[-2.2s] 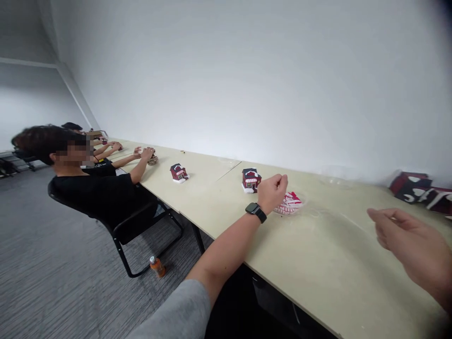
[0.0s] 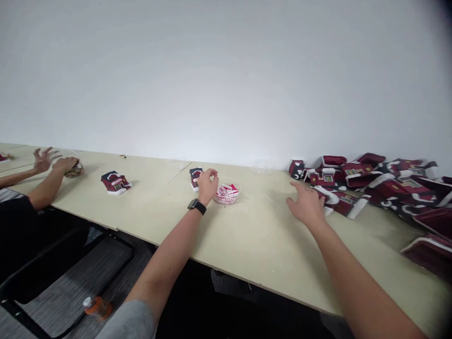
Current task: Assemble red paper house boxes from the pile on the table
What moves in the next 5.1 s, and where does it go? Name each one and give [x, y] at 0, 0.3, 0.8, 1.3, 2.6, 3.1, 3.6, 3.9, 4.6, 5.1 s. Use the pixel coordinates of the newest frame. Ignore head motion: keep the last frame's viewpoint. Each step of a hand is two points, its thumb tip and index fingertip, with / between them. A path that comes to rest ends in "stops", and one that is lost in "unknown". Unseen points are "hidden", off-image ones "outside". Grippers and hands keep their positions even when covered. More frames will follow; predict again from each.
red paper house with dark snowy roof: [311, 196] [294, 205] [287, 202] [289, 203] [283, 196] [264, 190] [266, 188] [268, 183] [272, 181] [273, 182]
left hand: [214, 177]/[218, 175] [215, 177]/[218, 175] [215, 177]/[219, 176] [216, 177]/[219, 176] [217, 177]/[220, 176] [247, 188]/[245, 173] [258, 199]/[254, 179] [262, 200]/[252, 175] [249, 191]/[247, 175] [217, 187]/[219, 188]
right hand: [290, 196]/[291, 184] [284, 192]/[285, 184] [280, 195]/[287, 183] [282, 195]/[296, 184] [284, 202]/[290, 179] [279, 195]/[264, 183] [280, 195]/[266, 182] [280, 193]/[285, 168] [273, 183]/[279, 181] [274, 182]/[282, 180]

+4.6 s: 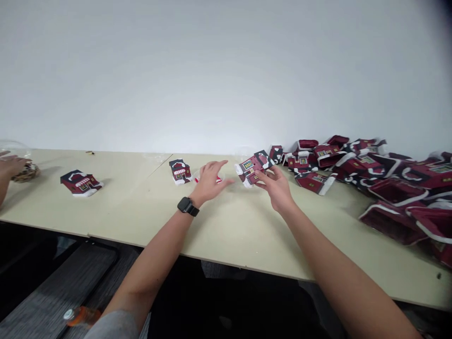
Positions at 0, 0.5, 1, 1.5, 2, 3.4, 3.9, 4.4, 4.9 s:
red paper house with dark snowy roof: [253, 169] [254, 169] [254, 169] [254, 169] [245, 175] [238, 188] stops
red and white striped paper awning: hidden hidden hidden [207, 179] [217, 166] [237, 179] stops
left hand: [232, 180]/[229, 164] [199, 179]/[202, 180] [199, 182]/[203, 181] [206, 182]/[208, 180] [217, 169]/[219, 164] [226, 179]/[241, 180] [230, 180]/[238, 179] [231, 180]/[238, 179] [228, 181]/[239, 182]
right hand: [254, 170]/[260, 167] [255, 169]/[262, 166] [256, 169]/[262, 168] [256, 169]/[262, 167] [248, 175]/[252, 171] [241, 182]/[239, 180] [244, 175]/[237, 182] stops

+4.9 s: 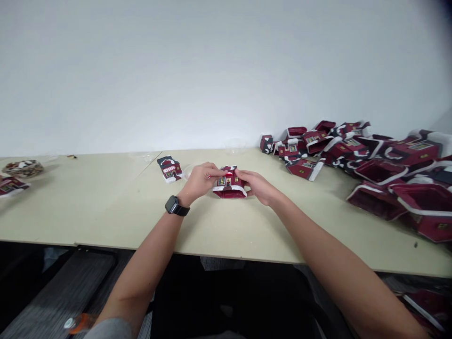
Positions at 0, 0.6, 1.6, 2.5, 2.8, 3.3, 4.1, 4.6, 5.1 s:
left hand: [217, 176]/[229, 176] [230, 175]/[221, 156] [236, 182]/[230, 168] [238, 184]/[231, 170] [237, 183]/[231, 171] [236, 182]/[229, 169] [236, 179]/[225, 166] [232, 180]/[224, 167] [230, 180]/[224, 167]
right hand: [233, 169]/[228, 176] [233, 172]/[229, 164] [231, 177]/[232, 168] [231, 179]/[233, 170] [232, 179]/[233, 171] [230, 180]/[232, 170] [241, 167]/[242, 160] [234, 178]/[229, 172] [233, 178]/[227, 174]

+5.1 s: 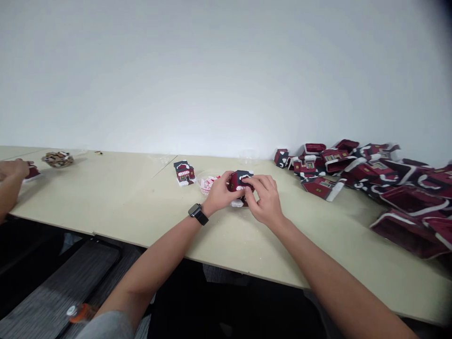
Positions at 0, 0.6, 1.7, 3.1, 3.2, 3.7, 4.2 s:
red paper house with dark snowy roof: [242, 186] [235, 189] [240, 190] [246, 186] [246, 187] [258, 182] [246, 184]
red and white striped paper awning: [241, 188] [238, 189] [241, 190] hidden hidden hidden [253, 187]
left hand: [243, 190]/[238, 176] [243, 190]/[239, 176] [248, 191]/[240, 177] [255, 196]/[246, 172] [256, 196]/[246, 171] [254, 200]/[252, 171] [250, 191]/[245, 178]
right hand: [247, 188]/[241, 184] [248, 188]/[242, 185] [253, 187]/[249, 178] [248, 183]/[261, 164] [254, 179]/[263, 164] [265, 170]/[272, 165] [259, 174]/[265, 166]

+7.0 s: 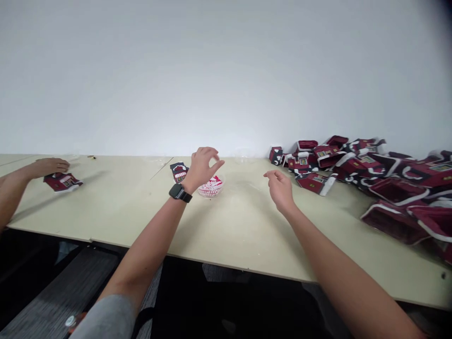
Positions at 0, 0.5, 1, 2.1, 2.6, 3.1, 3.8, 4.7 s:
red paper house with dark snowy roof: [316, 183] [316, 183] [316, 183] [316, 183] [316, 183] [307, 183] [302, 187] [288, 187]
clear bowl of red and white striped pieces: [210, 186] [210, 186] [210, 186] [244, 193] stops
left hand: [217, 161]/[219, 163] [204, 166]/[212, 167] [197, 172]/[194, 180] [232, 183]/[230, 186] stops
right hand: [267, 172]/[265, 178] [266, 177]/[272, 167] [263, 178]/[269, 169] [261, 179]/[265, 170] [272, 175]/[271, 169] [319, 175]/[321, 168] [297, 176]/[300, 179] [277, 188]/[290, 166]

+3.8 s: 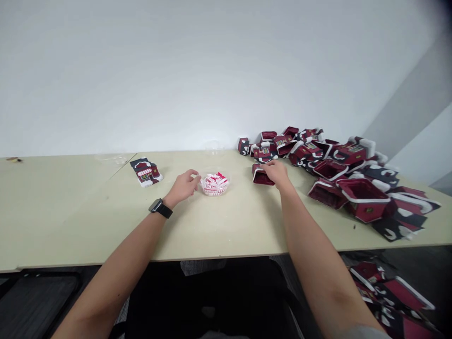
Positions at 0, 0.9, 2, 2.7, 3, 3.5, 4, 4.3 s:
red paper house with dark snowy roof: [264, 174] [252, 175] [211, 168] [233, 154] [233, 153] [233, 152] [235, 153] [231, 157]
red and white striped paper awning: hidden hidden hidden hidden hidden [207, 183] [206, 178] [209, 165]
left hand: [201, 176]/[200, 177] [201, 176]/[199, 177] [208, 171]/[205, 163] [208, 184]/[208, 184] [209, 185]/[205, 184] [211, 189]/[210, 187] [210, 178]/[207, 179] [210, 163]/[210, 168]
right hand: [260, 165]/[264, 167] [244, 177]/[254, 156] [216, 172]/[219, 154] [233, 156]/[238, 152] [234, 155]/[237, 152] [234, 155]/[238, 153] [235, 154]/[238, 154] [228, 159]/[234, 156]

